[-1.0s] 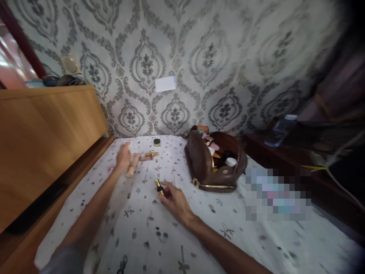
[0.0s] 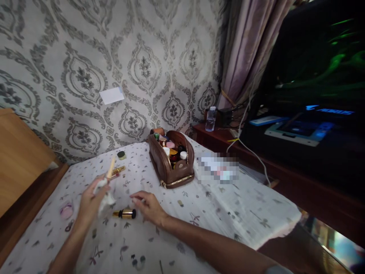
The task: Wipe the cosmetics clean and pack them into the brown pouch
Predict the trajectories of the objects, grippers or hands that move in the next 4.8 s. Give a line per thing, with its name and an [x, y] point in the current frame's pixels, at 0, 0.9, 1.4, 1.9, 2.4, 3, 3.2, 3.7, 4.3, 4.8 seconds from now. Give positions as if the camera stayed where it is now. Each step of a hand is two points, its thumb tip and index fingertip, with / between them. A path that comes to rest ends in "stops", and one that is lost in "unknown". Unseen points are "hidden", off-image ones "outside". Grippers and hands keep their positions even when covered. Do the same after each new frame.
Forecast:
white wipe: hidden [126, 201] [108, 191] [124, 196] [115, 198] [107, 201] [104, 201] [121, 211] [140, 197] [152, 188]
slim cream tube with metallic cap: [90, 178] [123, 187] [117, 208] [122, 186] [121, 210] [116, 218] [113, 215] [129, 188] [163, 189] [166, 194]
right hand: [131, 200]/[128, 200] [130, 205]/[127, 202] [125, 218]/[120, 207] [128, 207]/[131, 201] [130, 215]/[124, 210] [120, 223]/[121, 220] [119, 224]/[120, 218] [128, 198]/[136, 195] [165, 196]/[161, 195] [174, 199]/[172, 200]

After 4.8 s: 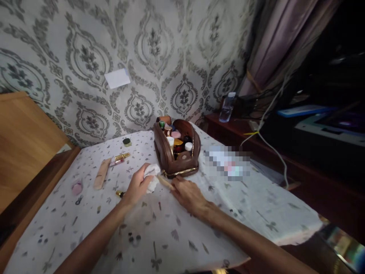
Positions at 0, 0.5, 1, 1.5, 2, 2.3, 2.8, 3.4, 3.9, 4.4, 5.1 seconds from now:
white wipe: [152, 177] [168, 152] [169, 153] [169, 152] [180, 152] [176, 142] [170, 139] [169, 136] [165, 128] [163, 130] [158, 131]
slim cream tube with metallic cap: [166, 183] [203, 154] [177, 113] [172, 121] [163, 132] [165, 130] [169, 128] stops
left hand: [155, 174]/[155, 173] [159, 151]/[172, 142] [160, 154]/[173, 143] [159, 153]/[172, 143] [171, 146]/[177, 148] [168, 139]/[174, 138] [166, 137]/[169, 136] [165, 136]/[171, 135] [164, 130]/[168, 128] [165, 131]/[168, 130] [163, 130]/[163, 130]
right hand: [174, 189]/[173, 189] [205, 150]/[199, 156] [180, 107]/[181, 109] [176, 114]/[178, 117] [169, 128]/[171, 134] [170, 129]/[165, 124] [175, 150]/[176, 150] [178, 158]/[175, 153] [170, 135]/[170, 132] [174, 143]/[170, 142] [172, 143]/[169, 142]

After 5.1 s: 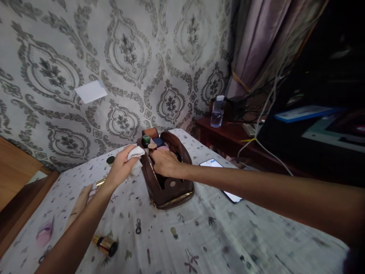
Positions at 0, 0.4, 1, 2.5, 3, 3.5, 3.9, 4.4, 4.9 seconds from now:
white wipe: [136, 155] [140, 153] [147, 154] [136, 186] [125, 229] [111, 231] [73, 223] [87, 220] [83, 231]
black and gold bottle: [106, 244] [106, 244] [106, 244] [106, 244] [102, 246] [98, 248] [95, 249] [96, 234] [99, 250]
left hand: [141, 154]/[143, 152] [140, 155]/[144, 154] [145, 155]/[147, 160] [137, 181]/[136, 170] [122, 234]/[125, 210] [109, 233]/[115, 235] [68, 221]/[77, 217] [77, 221]/[83, 210] [79, 231]/[91, 224]

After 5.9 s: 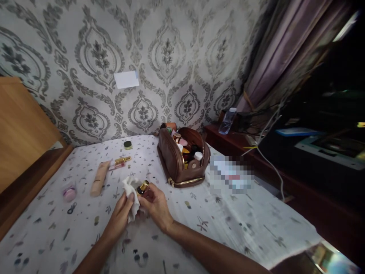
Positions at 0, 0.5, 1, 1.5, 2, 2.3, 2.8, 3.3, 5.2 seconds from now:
white wipe: [131, 196] [130, 196] [141, 196] [150, 201] [150, 200] [150, 199] [154, 199] [191, 173] [188, 177]
black and gold bottle: [143, 188] [142, 187] [199, 156] [193, 154] [185, 154] [185, 154] [185, 151] [185, 148] hidden
brown leather pouch: [183, 158] [183, 158] [183, 158] [183, 158] [183, 158] [183, 158] [183, 158] [183, 158] [191, 154]
left hand: [135, 192]/[138, 191] [134, 197]/[130, 194] [143, 191]/[140, 189] [155, 195]/[149, 193] [153, 192]/[147, 195] [153, 192]/[147, 196] [156, 190]/[154, 191] [178, 170]/[187, 162] [174, 177]/[185, 169]
right hand: [134, 197]/[140, 193] [141, 188]/[143, 183] [203, 155]/[202, 150] [191, 156]/[189, 154] [188, 156]/[185, 156] [186, 156]/[185, 157] [185, 154]/[184, 156] [186, 151]/[187, 151] [206, 179]/[196, 170]

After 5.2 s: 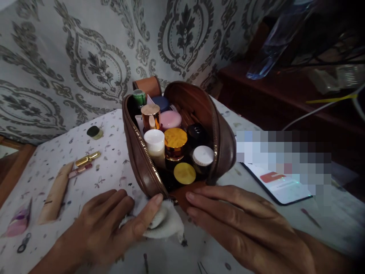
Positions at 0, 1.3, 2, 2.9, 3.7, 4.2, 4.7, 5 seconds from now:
white wipe: [165, 221] [93, 156] [79, 166] [63, 264] [88, 251] [69, 259] [94, 250] [100, 236]
gold lipstick: [87, 159] hidden [84, 183] outside [87, 243] outside [93, 266] [103, 246]
brown leather pouch: [179, 151] [161, 167] stops
left hand: [136, 219]/[159, 200] [81, 163]/[85, 155] [75, 176]/[82, 164] [42, 252]/[61, 264] [73, 261]/[108, 223] [42, 256]/[86, 247] [93, 266]/[107, 240] [101, 252]/[106, 230]
right hand: [211, 223]/[184, 212] [89, 260]/[73, 269] [88, 246]/[97, 212] [85, 273]/[91, 253] outside/[87, 252] outside/[79, 254] outside/[97, 266] outside/[102, 256]

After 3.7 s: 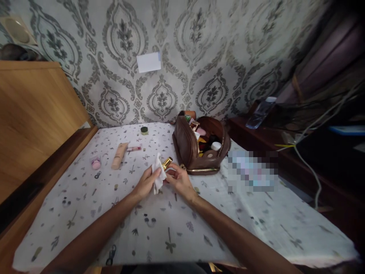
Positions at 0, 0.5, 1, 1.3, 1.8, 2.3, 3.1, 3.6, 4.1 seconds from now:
white wipe: [158, 174] [152, 172] [163, 173] [161, 172] [155, 170] [156, 174] [160, 170] [152, 166] hidden
gold lipstick: [167, 164] [164, 170] [171, 173] [173, 169] [173, 167] [172, 164] [164, 161] [164, 178] [175, 173]
left hand: [160, 168]/[164, 169] [151, 161]/[154, 174] [164, 177]/[166, 173] [163, 177]/[162, 172] [160, 171]/[158, 174] [161, 171]/[157, 179] [165, 176]/[165, 164] [157, 168]/[157, 167] unknown
right hand: [160, 174]/[163, 170] [165, 171]/[163, 166] [164, 173]/[168, 175] [167, 169]/[171, 172] [170, 166]/[171, 168] [168, 169]/[166, 167] [166, 169]/[159, 163] [159, 179]/[155, 175] [174, 185]/[167, 163]

